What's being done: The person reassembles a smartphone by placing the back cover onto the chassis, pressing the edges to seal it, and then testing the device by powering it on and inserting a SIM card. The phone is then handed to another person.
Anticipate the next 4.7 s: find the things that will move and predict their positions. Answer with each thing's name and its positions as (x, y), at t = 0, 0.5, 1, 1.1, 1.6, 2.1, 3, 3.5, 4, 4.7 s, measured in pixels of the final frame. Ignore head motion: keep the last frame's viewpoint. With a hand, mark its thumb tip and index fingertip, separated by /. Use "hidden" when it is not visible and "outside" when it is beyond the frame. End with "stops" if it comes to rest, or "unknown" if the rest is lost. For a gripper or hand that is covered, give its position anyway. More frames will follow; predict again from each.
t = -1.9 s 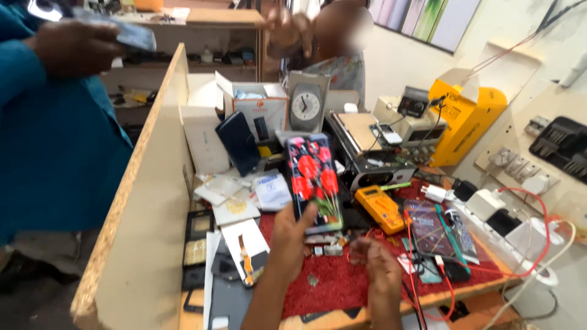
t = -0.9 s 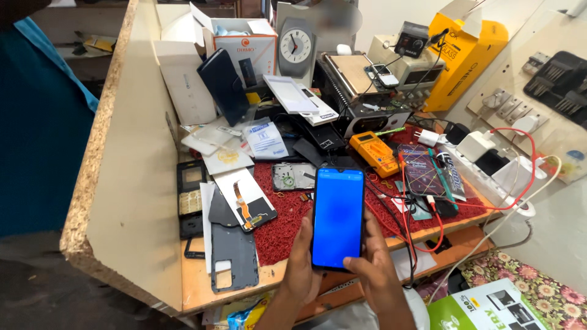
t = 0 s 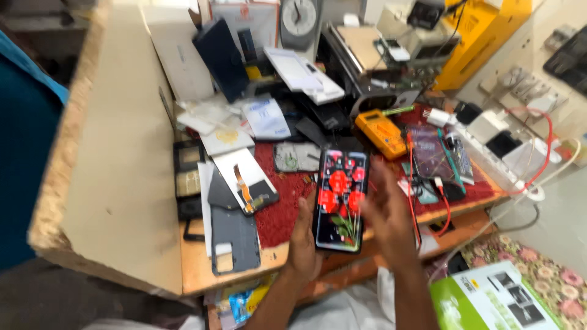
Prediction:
left hand: (298, 198)/(331, 182) (298, 194)/(335, 177) (286, 191)/(323, 176) (287, 195)/(323, 179) (286, 199)/(320, 182) (286, 203)/(320, 184) (288, 202)/(324, 181) stops
right hand: (359, 202)/(375, 161) (366, 238)/(374, 201) (336, 249)/(376, 189) (331, 249)/(373, 191) (330, 253)/(372, 194) (339, 254)/(378, 199) (347, 251)/(382, 199) (356, 253)/(379, 209) (356, 243)/(377, 203) (346, 230)/(371, 190)

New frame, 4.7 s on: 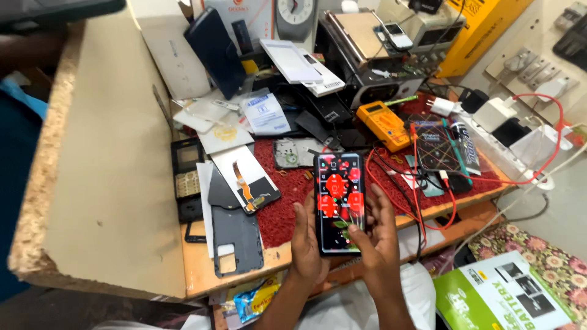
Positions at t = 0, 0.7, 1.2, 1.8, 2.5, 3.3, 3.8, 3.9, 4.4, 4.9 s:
right hand: (349, 226)/(374, 184) (329, 225)/(357, 185) (345, 223)/(355, 189) (340, 222)/(355, 189) (346, 240)/(355, 190) (339, 251)/(356, 190) (339, 251)/(357, 190) (339, 251)/(356, 190) (338, 248)/(358, 190) (321, 239)/(359, 189)

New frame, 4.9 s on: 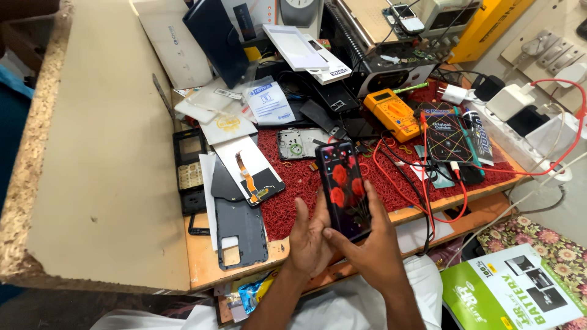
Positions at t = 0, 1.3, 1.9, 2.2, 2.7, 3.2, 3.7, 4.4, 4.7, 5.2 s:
smartphone with red rose wallpaper: (344, 191) (344, 237) (338, 256) (341, 261) (346, 263) (348, 257) (341, 226) (333, 192) (333, 190) (352, 195)
left hand: (293, 198)/(340, 172) (317, 201)/(329, 179) (321, 246)/(318, 225) (322, 250)/(320, 229) (329, 250)/(326, 233) (321, 241)/(333, 228) (312, 203)/(339, 164) (303, 172)/(340, 176) (302, 171)/(339, 174) (317, 182)/(338, 179)
right hand: (327, 232)/(367, 181) (360, 282)/(341, 221) (361, 299)/(339, 228) (365, 303)/(344, 231) (364, 307)/(344, 236) (357, 309)/(352, 229) (325, 274)/(358, 209) (341, 239)/(343, 191) (341, 233)/(343, 189) (391, 180)/(365, 184)

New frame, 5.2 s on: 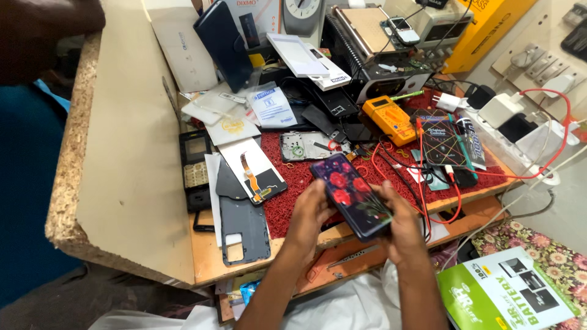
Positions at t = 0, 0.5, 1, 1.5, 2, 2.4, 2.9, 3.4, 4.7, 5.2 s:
smartphone with red rose wallpaper: (351, 195) (332, 201) (327, 186) stops
phone wrapped in rubber bands: (440, 141) (440, 141) (440, 141) (440, 141) (437, 144) (441, 130) (504, 101) (501, 101) (446, 148) (443, 146)
left hand: (319, 182)/(338, 180) (320, 215)/(302, 186) (329, 226)/(331, 222) (448, 301)/(415, 279) (444, 294)/(423, 299) (430, 290)/(409, 309) (422, 285)/(414, 303) (416, 288)/(408, 306) (408, 288)/(398, 301) (400, 285)/(389, 300)
right hand: (389, 182)/(364, 186) (361, 190)/(344, 197) (349, 190)/(357, 177) (425, 270)/(369, 280) (425, 142)/(448, 136) (438, 119)/(455, 124) (509, 108)/(525, 91) (509, 108)/(521, 96) (454, 144)/(470, 144) (356, 211)/(355, 184)

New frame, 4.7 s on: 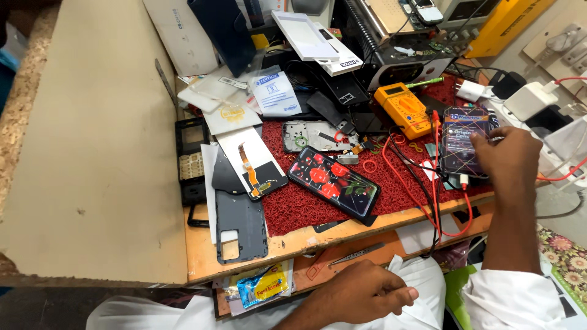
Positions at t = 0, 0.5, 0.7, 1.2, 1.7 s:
left hand: (413, 295)/(402, 306) (405, 291)/(392, 304) (406, 291)/(393, 299) (394, 289)/(383, 290) (320, 215)/(324, 225)
right hand: (473, 138)/(492, 138) (360, 210)/(361, 181) (332, 205)/(330, 176) (339, 163)/(337, 159) (352, 225)/(365, 180)

